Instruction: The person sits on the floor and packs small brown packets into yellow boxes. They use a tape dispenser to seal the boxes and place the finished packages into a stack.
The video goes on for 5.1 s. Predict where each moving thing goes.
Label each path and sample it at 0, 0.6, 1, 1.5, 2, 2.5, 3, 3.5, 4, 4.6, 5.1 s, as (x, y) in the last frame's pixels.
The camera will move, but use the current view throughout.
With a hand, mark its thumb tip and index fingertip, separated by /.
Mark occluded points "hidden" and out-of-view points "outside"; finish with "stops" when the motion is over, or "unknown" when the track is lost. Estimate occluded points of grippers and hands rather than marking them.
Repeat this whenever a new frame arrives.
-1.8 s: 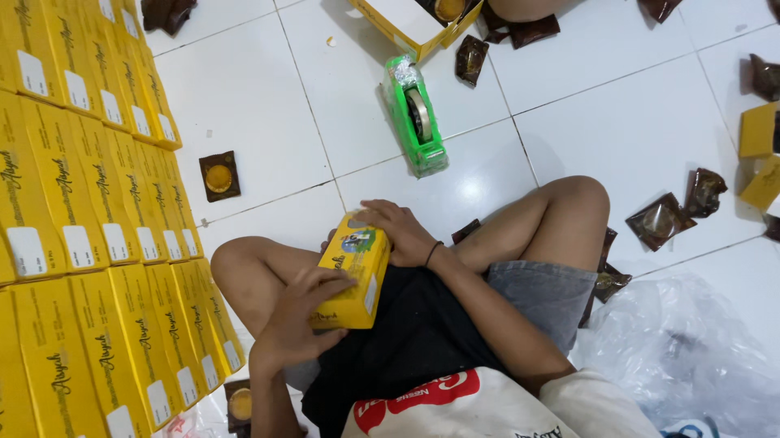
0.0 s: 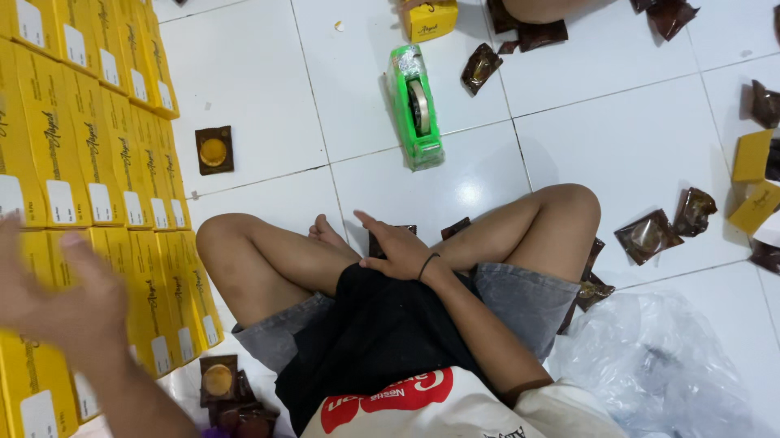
yellow pie box: (430, 18) (430, 18) (430, 18) (430, 18) (541, 145) (543, 145) (507, 126) (500, 123) (501, 125) (502, 128) (507, 122)
brown packet with round pie showing: (214, 150) (244, 156) (246, 162) (220, 340) (226, 354) (226, 354) (228, 342) (231, 332) (233, 347) (241, 358) (226, 361)
left hand: (73, 238)/(29, 219) (254, 169)/(238, 167) (248, 173)/(218, 154) (210, 357)/(222, 343) (399, 189)/(400, 162) (355, 190)/(354, 167) (247, 345)/(250, 330) (255, 341)/(249, 326) (252, 352)/(256, 328) (271, 351)/(269, 341) (240, 344)/(211, 340)
right hand: (362, 270)/(359, 221) (376, 261)/(374, 222) (376, 262)/(375, 224) (370, 271)/(363, 237) (485, 168)/(502, 154) (480, 160)/(515, 158) (455, 175)/(480, 164) (452, 168)/(475, 156) (453, 167)/(471, 155) (452, 166)/(470, 150) (459, 144)/(495, 132)

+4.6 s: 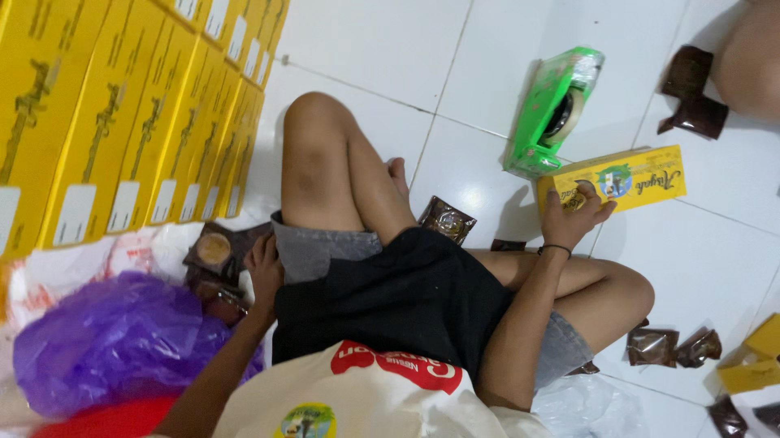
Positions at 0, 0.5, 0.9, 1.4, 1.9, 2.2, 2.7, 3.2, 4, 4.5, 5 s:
yellow pie box: (612, 184) (620, 180) (637, 174) (496, 228) (458, 117) (452, 115) (449, 122) (446, 121) (451, 119) (470, 117) (475, 111)
left hand: (287, 253)/(290, 243) (276, 236)/(255, 217) (404, 222)/(403, 212) (502, 253)/(546, 235) (473, 137)/(493, 100) (475, 139)/(495, 102) (469, 144)/(492, 108) (469, 141)/(488, 97) (435, 158)/(447, 97) (439, 153)/(453, 103) (456, 128)/(457, 97)
right hand: (556, 192)/(584, 189) (577, 176)/(616, 187) (618, 181)/(671, 188) (577, 233)/(565, 187) (525, 170)/(572, 157) (564, 164)/(554, 158) (510, 176)/(505, 179) (468, 162)/(486, 176) (529, 188)/(519, 193) (469, 133)/(500, 135) (571, 156)/(568, 153)

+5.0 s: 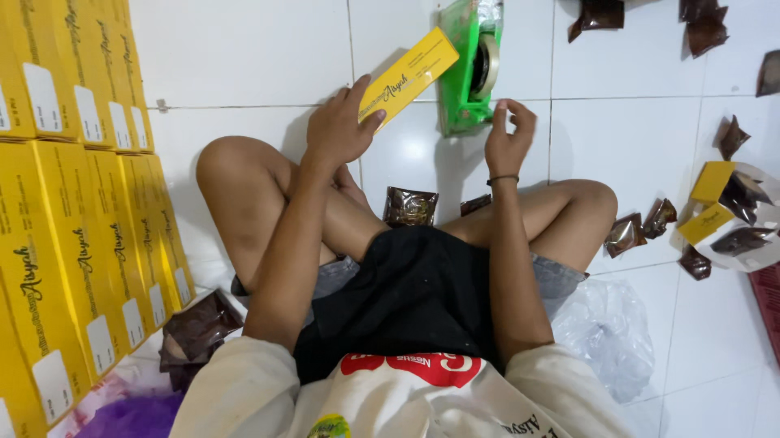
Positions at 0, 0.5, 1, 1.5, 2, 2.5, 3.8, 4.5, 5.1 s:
yellow pie box: (392, 90) (386, 92) (410, 92) (410, 84) (469, 57) (432, 102) (426, 127) (413, 157) (429, 120)
left hand: (382, 118)/(369, 83) (398, 125)/(385, 60) (415, 126)/(390, 81) (417, 120)/(395, 81) (430, 151)/(387, 76) (435, 140)/(418, 103) (426, 155)/(404, 123) (374, 132)/(400, 93) (413, 130)/(400, 134)
right hand: (505, 106)/(501, 102) (464, 146)/(457, 152) (468, 135)/(461, 140) (409, 148)/(427, 176) (454, 114)/(487, 70) (480, 136)/(483, 146) (392, 195)/(400, 184) (407, 181)/(397, 162) (505, 151)/(429, 140)

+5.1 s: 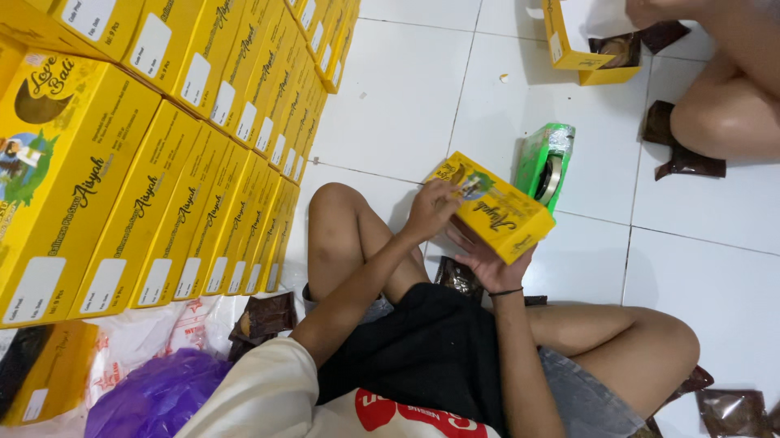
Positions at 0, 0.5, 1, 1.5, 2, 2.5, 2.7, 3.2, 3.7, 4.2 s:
yellow pie box: (490, 207) (446, 213) (183, 182) outside (1, 189) stops
small brown packet: (459, 277) (459, 277) (459, 277) (459, 277) (459, 277) (459, 277) (450, 280) (472, 240) (499, 251) (502, 235)
left hand: (468, 205)/(458, 207) (477, 211)/(435, 190) (212, 311)/(135, 212) outside (152, 159)/(91, 99) (471, 237)/(474, 214) (473, 225)/(474, 215) (487, 228)/(491, 234) (481, 213)/(478, 220) (482, 225)/(485, 231)
right hand: (542, 238)/(480, 216) (478, 246)/(466, 211) (432, 269)/(415, 247) (420, 286)/(416, 260) (421, 283)/(425, 258) (448, 285)/(459, 252) (460, 291)/(450, 280) (502, 225)/(512, 219) (534, 222)/(516, 241) (482, 227)/(495, 243)

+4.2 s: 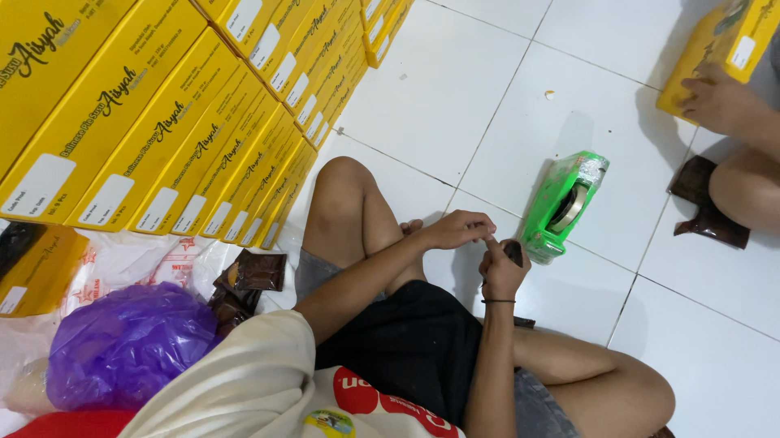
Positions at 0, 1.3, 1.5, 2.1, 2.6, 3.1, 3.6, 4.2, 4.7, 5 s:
small brown packet: (512, 252) (509, 247) (516, 251) (506, 252) (500, 254) (509, 239) (461, 204) (456, 187) (431, 182) (450, 189)
left hand: (493, 237)/(494, 244) (496, 239)/(501, 234) (498, 242)/(493, 241) (489, 256)/(495, 252) (495, 250)/(490, 248) (492, 242)/(485, 237) (464, 202)/(462, 204) (477, 208)/(460, 200) (447, 195)/(409, 177) (436, 185)/(443, 185)
right hand: (492, 239)/(500, 258) (494, 241)/(490, 253) (487, 242)/(485, 256) (474, 249)/(471, 260) (460, 257)/(463, 256) (486, 256)/(507, 229) (590, 278)/(617, 285) (563, 274)/(591, 276) (573, 279)/(614, 291) (578, 280)/(617, 294)

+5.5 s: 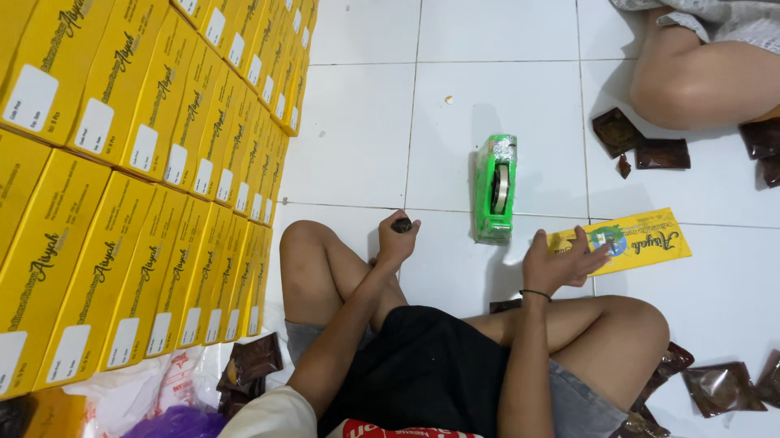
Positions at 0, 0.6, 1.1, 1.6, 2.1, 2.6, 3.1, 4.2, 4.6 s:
small brown packet: (401, 225) (435, 244) (459, 250) (459, 248) (488, 236) (473, 238) (466, 229) (466, 216) (480, 230)
left hand: (420, 228)/(412, 233) (407, 226)/(444, 222) (452, 253)/(461, 231) (450, 248)/(456, 245) (489, 235)/(486, 234) (484, 235)/(478, 228) (470, 220)/(466, 243) (471, 230)/(469, 244) (472, 244)/(476, 235)
right hand: (542, 243)/(575, 236) (432, 267)/(440, 231) (458, 262)/(448, 250) (448, 269)/(474, 225) (498, 247)/(495, 255) (480, 249)/(475, 259) (475, 248)/(474, 259) (462, 248)/(466, 241) (491, 255)/(492, 250)

